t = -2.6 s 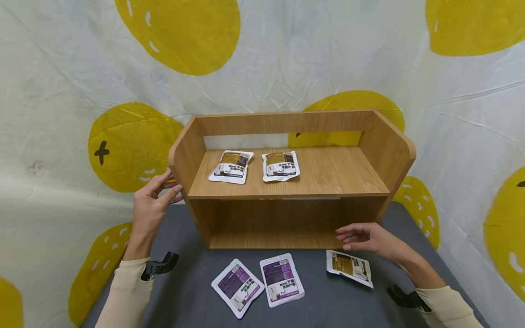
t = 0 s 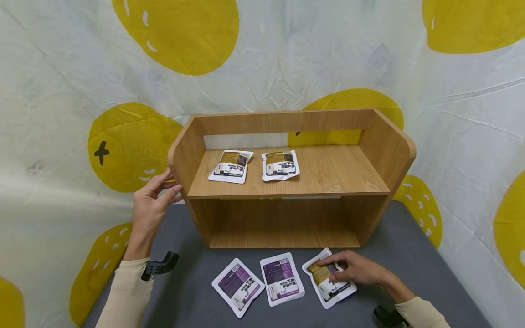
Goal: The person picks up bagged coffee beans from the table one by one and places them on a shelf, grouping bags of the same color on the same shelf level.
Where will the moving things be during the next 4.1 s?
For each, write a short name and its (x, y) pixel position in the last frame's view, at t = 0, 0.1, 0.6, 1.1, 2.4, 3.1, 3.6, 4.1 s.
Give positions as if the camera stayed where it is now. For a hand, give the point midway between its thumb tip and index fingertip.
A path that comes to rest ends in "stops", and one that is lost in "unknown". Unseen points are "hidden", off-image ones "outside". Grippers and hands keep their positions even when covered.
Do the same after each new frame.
yellow and white coffee bag: (329, 278) (328, 278) (324, 278) (323, 280) (321, 272) (318, 251) (328, 231) (337, 211)
right hand: (330, 272) (331, 273) (328, 268) (328, 274) (325, 268) (327, 246) (339, 226) (348, 204)

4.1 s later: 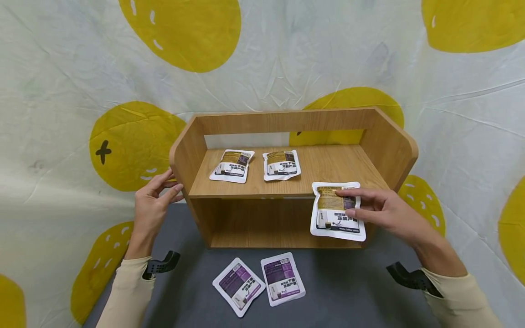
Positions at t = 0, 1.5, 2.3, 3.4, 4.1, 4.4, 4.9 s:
yellow and white coffee bag: (338, 211) (331, 163) (326, 163) (318, 165) stops
right hand: (349, 204) (342, 157) (338, 155) (340, 158) (345, 161) (334, 177) (315, 210)

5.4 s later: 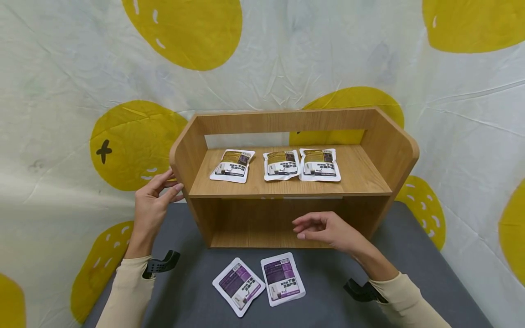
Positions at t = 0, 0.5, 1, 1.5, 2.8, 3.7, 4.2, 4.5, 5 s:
purple and white coffee bag: (282, 279) (282, 279) (282, 279) (282, 280) (284, 280) (281, 263) (276, 253) (272, 254) (261, 255)
right hand: (302, 232) (298, 240) (296, 250) (292, 263) (289, 274) (289, 256) (285, 248) (280, 250) (272, 254)

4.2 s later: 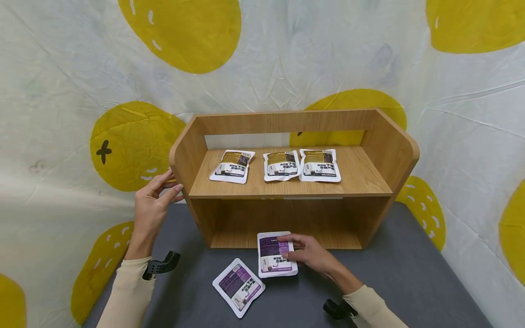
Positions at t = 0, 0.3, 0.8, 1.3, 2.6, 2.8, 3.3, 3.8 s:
purple and white coffee bag: (276, 254) (272, 255) (261, 256) (253, 252) (242, 252) (240, 250) (238, 241) (240, 232)
right hand: (285, 249) (280, 251) (272, 255) (264, 255) (257, 263) (255, 263) (255, 258) (252, 249)

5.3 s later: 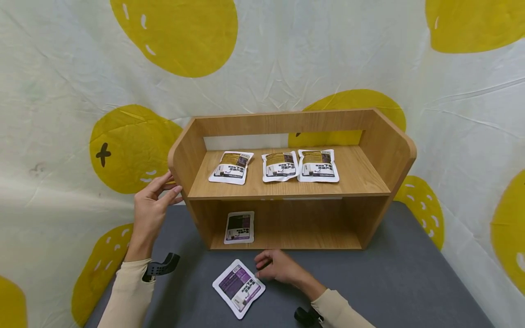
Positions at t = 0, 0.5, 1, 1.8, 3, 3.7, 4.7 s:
purple and white coffee bag: (239, 289) (238, 288) (236, 290) (237, 289) (245, 285) (252, 273) (261, 261)
right hand: (260, 272) (256, 284) (253, 286) (254, 292) (265, 287) (272, 277) (279, 266)

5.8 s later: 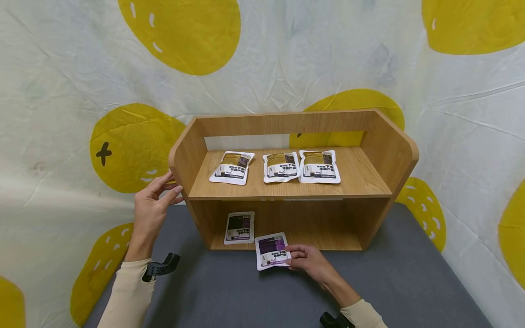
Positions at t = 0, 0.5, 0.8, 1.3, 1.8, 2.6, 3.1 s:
purple and white coffee bag: (273, 251) (275, 249) (274, 248) (273, 246) (274, 242) (274, 234) hidden

